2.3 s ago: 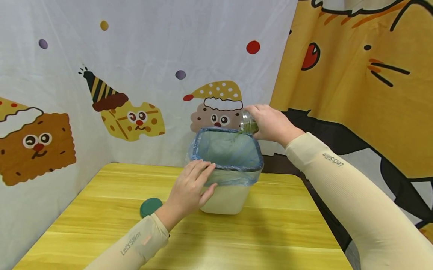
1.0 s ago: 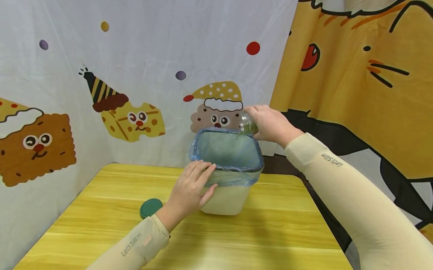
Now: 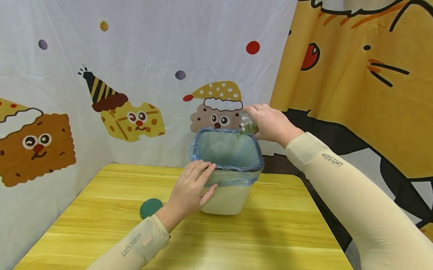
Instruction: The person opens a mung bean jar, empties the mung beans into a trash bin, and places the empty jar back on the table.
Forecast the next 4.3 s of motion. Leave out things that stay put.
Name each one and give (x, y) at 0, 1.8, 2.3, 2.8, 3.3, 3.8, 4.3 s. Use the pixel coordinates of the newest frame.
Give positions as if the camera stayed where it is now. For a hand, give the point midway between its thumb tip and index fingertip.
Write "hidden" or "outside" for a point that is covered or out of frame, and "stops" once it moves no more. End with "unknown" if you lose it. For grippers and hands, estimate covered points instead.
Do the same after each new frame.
small clear glass jar: (250, 123) (246, 121) (243, 121) (236, 128) stops
right hand: (250, 125) (246, 119) (243, 115) (235, 122) (229, 133) (231, 131) (236, 126)

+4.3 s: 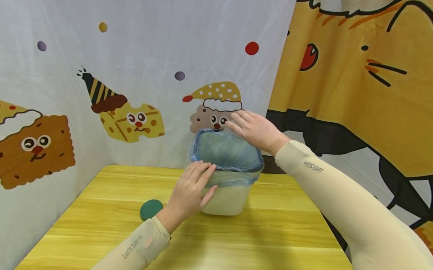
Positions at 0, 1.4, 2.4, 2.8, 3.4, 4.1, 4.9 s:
small clear glass jar: (235, 130) (291, 120) (305, 133) (309, 144) (312, 162) (314, 178) (310, 195)
left hand: (217, 177) (216, 178) (216, 179) (216, 179) (217, 178) (201, 183) (174, 200)
right hand: (236, 126) (288, 118) (302, 132) (305, 143) (309, 161) (310, 175) (306, 194)

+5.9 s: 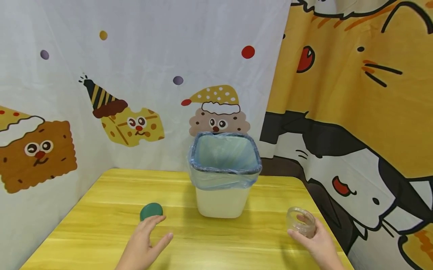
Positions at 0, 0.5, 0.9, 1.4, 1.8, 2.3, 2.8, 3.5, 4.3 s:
small clear glass jar: (301, 224) (297, 226) (294, 228) (287, 232) (282, 233) (279, 230) stops
left hand: (171, 225) (169, 234) (171, 236) (174, 240) (176, 246) (179, 249) stops
right hand: (297, 220) (293, 225) (291, 228) (284, 231) (280, 232) (277, 229) stops

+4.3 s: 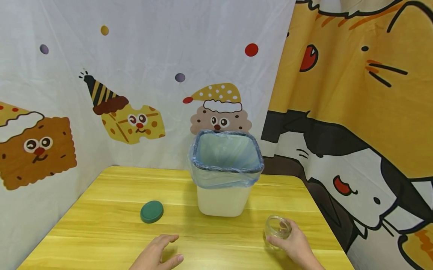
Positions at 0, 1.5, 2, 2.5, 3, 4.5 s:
small clear glass jar: (277, 229) (268, 199) (268, 193) (266, 187) (261, 184) (261, 185)
left hand: (181, 248) (186, 246) (199, 242) (208, 244) stops
right hand: (276, 229) (269, 199) (269, 193) (267, 188) (264, 186) (271, 188)

